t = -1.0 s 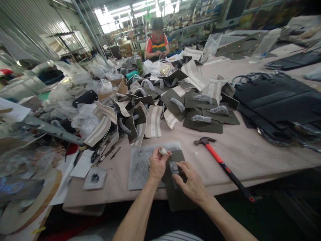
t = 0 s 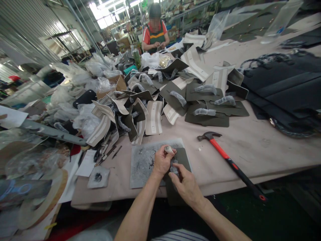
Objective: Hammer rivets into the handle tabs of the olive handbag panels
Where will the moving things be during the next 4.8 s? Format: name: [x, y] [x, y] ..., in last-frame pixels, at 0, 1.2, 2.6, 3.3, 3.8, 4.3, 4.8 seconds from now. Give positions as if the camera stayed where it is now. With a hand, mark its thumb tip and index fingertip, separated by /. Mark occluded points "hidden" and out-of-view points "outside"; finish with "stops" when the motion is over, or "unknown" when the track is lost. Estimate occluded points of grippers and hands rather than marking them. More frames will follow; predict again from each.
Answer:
red and black claw hammer: [230, 162] [200, 161] [224, 166] stops
metal rivet punch: [169, 150] [173, 154] [172, 153] [136, 146] [151, 145] [164, 144] [165, 144]
olive panel with wrapped handle: [179, 177] [179, 181] [178, 181] [185, 167] [183, 171] [181, 174] [181, 175]
left hand: [174, 152]/[172, 149] [175, 156]/[178, 155] [176, 157]/[177, 156] [143, 146]/[140, 144] unknown
right hand: [171, 173]/[171, 165] [203, 167]/[212, 172] [181, 187]/[172, 183] [186, 161]/[187, 158] unknown

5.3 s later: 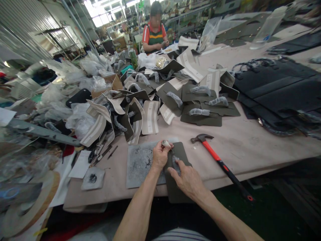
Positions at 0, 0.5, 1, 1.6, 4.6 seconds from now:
red and black claw hammer: [221, 163] [221, 163] [218, 169] [221, 134] [216, 165]
metal rivet punch: [166, 144] [169, 144] [171, 147] [172, 146] [154, 145]
left hand: [171, 144]/[169, 144] [172, 147]/[173, 146] [173, 150]/[175, 149] [173, 150]/[176, 150] [159, 146]/[157, 144]
right hand: [171, 168]/[176, 162] [185, 160]/[186, 154] [209, 163]/[212, 166] [207, 152]/[211, 158] [177, 164]/[170, 158]

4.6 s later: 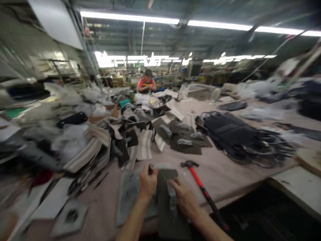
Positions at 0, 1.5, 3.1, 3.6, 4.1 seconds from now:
metal rivet punch: [151, 168] [162, 170] hidden hidden [157, 170]
left hand: [156, 169]/[154, 168] [167, 170]/[165, 170] unknown
right hand: [171, 188]/[164, 182] [166, 194]/[167, 187] unknown

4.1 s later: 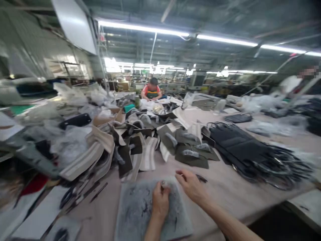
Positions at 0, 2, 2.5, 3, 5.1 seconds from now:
right hand: [177, 175]/[174, 174] [183, 143]/[185, 145] [197, 130]/[198, 133] unknown

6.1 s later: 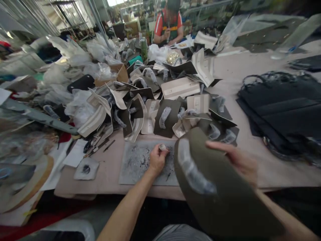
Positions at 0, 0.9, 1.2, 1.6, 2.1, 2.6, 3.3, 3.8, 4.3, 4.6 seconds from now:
red and black claw hammer: [211, 178] [211, 178] [211, 178] [211, 178] [211, 178] [211, 178] [211, 178] [211, 178] [219, 181] [230, 191]
metal rivet punch: [162, 149] [152, 159] [151, 159] [151, 159] [162, 153] [161, 154] [160, 154] [162, 155] stops
olive panel with wrapped handle: [216, 184] [160, 187] [161, 186] [159, 184] [170, 181] stops
bunch of olive handbag panels: [216, 131] [216, 131] [216, 131] [216, 131] [216, 131] [207, 137] [221, 145] stops
left hand: [167, 149]/[166, 149] [156, 161]/[156, 159] [155, 161]/[155, 158] [156, 160]/[156, 158] [168, 156]/[166, 152] [166, 156]/[164, 151] [165, 155]/[164, 152] [168, 157]/[166, 154] [169, 158]/[168, 157] [169, 158]/[168, 158]
right hand: [210, 164]/[200, 158] [165, 179]/[162, 163] [168, 172]/[172, 158] [157, 196]/[159, 180] [168, 180]/[169, 171] [193, 158]/[192, 154] [197, 165]/[199, 159] [185, 182]/[189, 172] [210, 176]/[211, 176] [221, 187]/[223, 187]

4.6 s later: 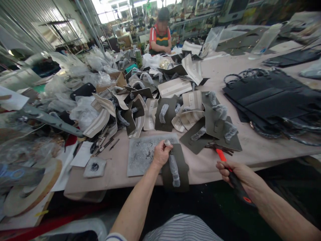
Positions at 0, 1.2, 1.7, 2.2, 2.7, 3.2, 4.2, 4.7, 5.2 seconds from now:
red and black claw hammer: [227, 168] [194, 154] [202, 146] [230, 169] [231, 171] [231, 171] [231, 171] [227, 168] [226, 170]
metal rivet punch: [168, 144] [170, 147] [170, 148] [170, 148] [168, 143] [160, 139] [170, 142] [173, 146] [173, 147]
left hand: [171, 146]/[171, 146] [172, 150]/[174, 150] [173, 151]/[174, 150] [172, 150]/[174, 149] [174, 146]/[171, 145] [167, 142]/[164, 140] [174, 144]/[173, 144] [174, 149]/[176, 148] [175, 150]/[177, 149]
right hand: [218, 162]/[220, 163] [194, 155]/[200, 161] [199, 151]/[203, 157] [222, 158]/[222, 169] [181, 178]/[170, 173] [175, 160]/[180, 150] [172, 162]/[174, 158] [215, 161]/[221, 157] [227, 169]/[227, 178]

